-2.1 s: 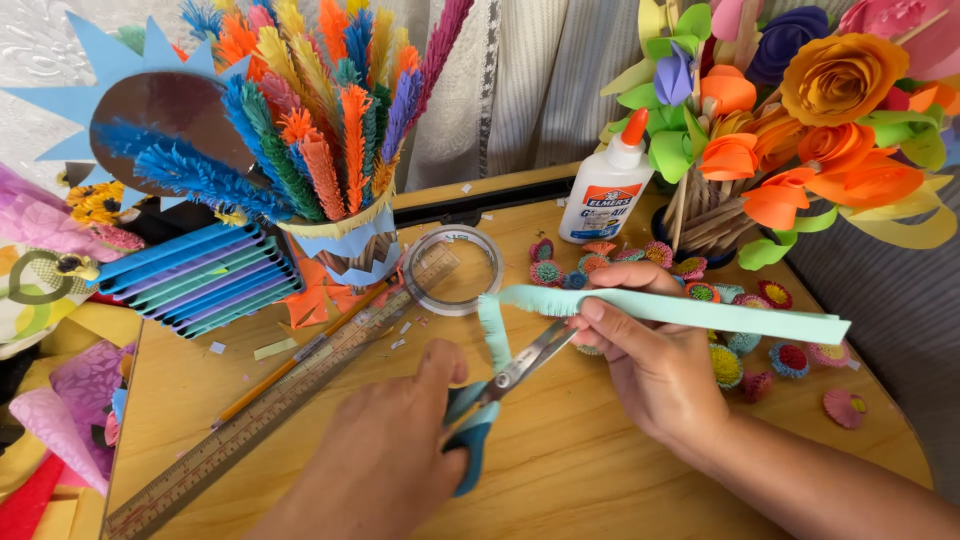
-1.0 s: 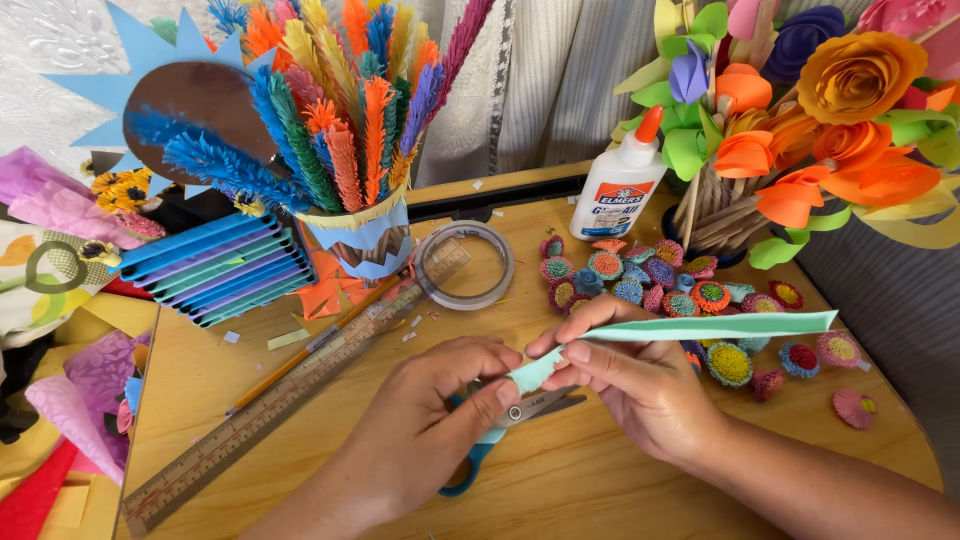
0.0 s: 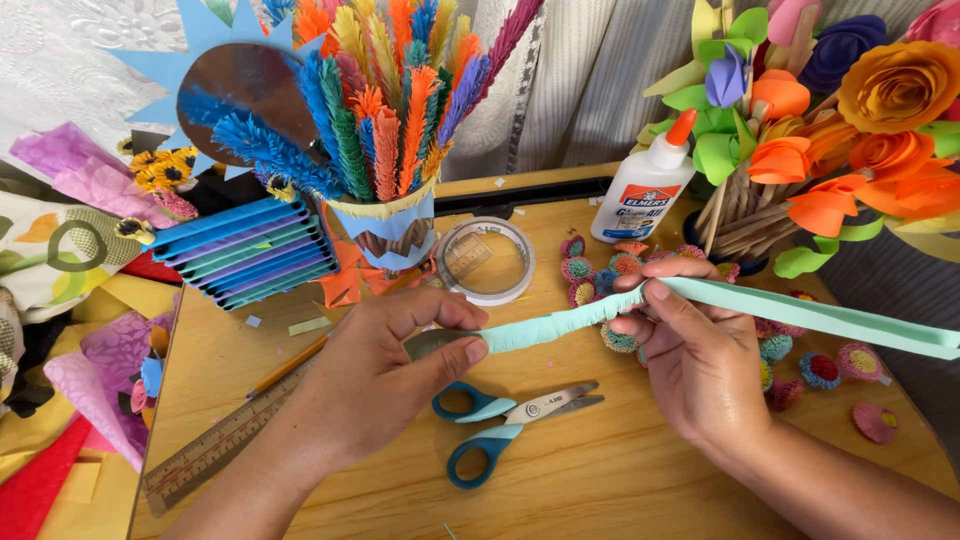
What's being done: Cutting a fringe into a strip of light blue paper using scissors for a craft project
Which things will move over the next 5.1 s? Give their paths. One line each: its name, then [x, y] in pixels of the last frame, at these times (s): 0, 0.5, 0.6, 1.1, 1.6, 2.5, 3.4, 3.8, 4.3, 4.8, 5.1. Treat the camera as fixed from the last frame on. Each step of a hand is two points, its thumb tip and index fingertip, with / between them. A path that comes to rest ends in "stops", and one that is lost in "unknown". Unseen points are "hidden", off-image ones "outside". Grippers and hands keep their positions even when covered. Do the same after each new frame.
light blue paper strip: [653, 291] [655, 311] [657, 313] [656, 317] [657, 326] [675, 315] [714, 303] [705, 324] [680, 340] stops
teal-handled scissors: [518, 414] [518, 414] [518, 414] [518, 414] [518, 414] [512, 414] [559, 388] [557, 381] [563, 372] stops
left hand: [482, 344]/[480, 338] [457, 315]/[455, 305] [455, 316]/[454, 306] [454, 313]/[449, 317] [448, 317]/[444, 305] [455, 447]/[483, 407] [573, 484]/[533, 428] [531, 449]/[550, 394] [551, 440]/[545, 408] stops
right hand: [653, 288]/[649, 273] [650, 316]/[641, 303] [650, 320]/[642, 304] [649, 319]/[637, 303] [635, 334]/[630, 310] [625, 310]/[624, 291] [653, 285]/[660, 268] [632, 305]/[638, 289] [614, 322]/[619, 303] stops

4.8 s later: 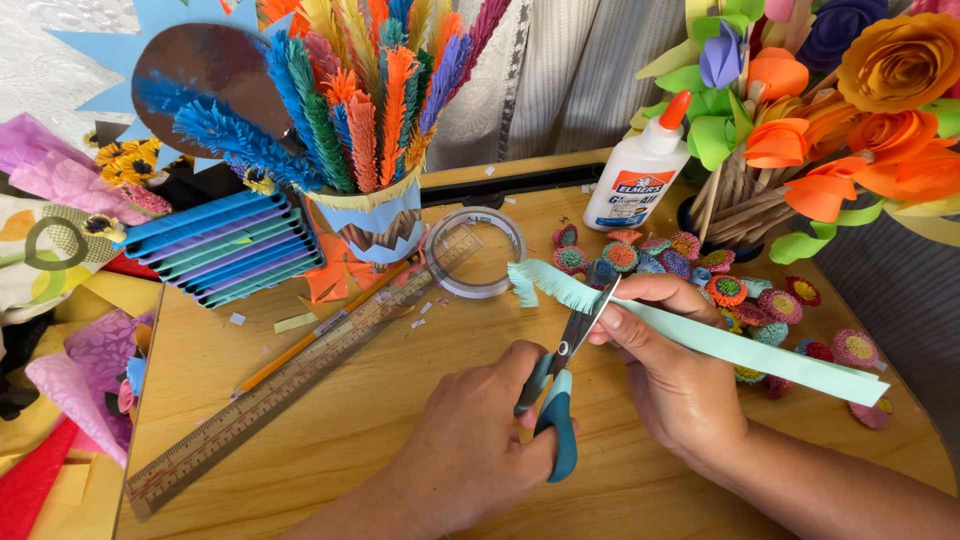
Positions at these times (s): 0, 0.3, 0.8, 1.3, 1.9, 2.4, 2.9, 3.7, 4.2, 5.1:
left hand: [548, 427]/[539, 401] [541, 429]/[539, 404] [546, 432]/[546, 406] [542, 433]/[542, 407] [532, 434]/[534, 411] [541, 436]/[534, 414] [536, 438]/[530, 416] stops

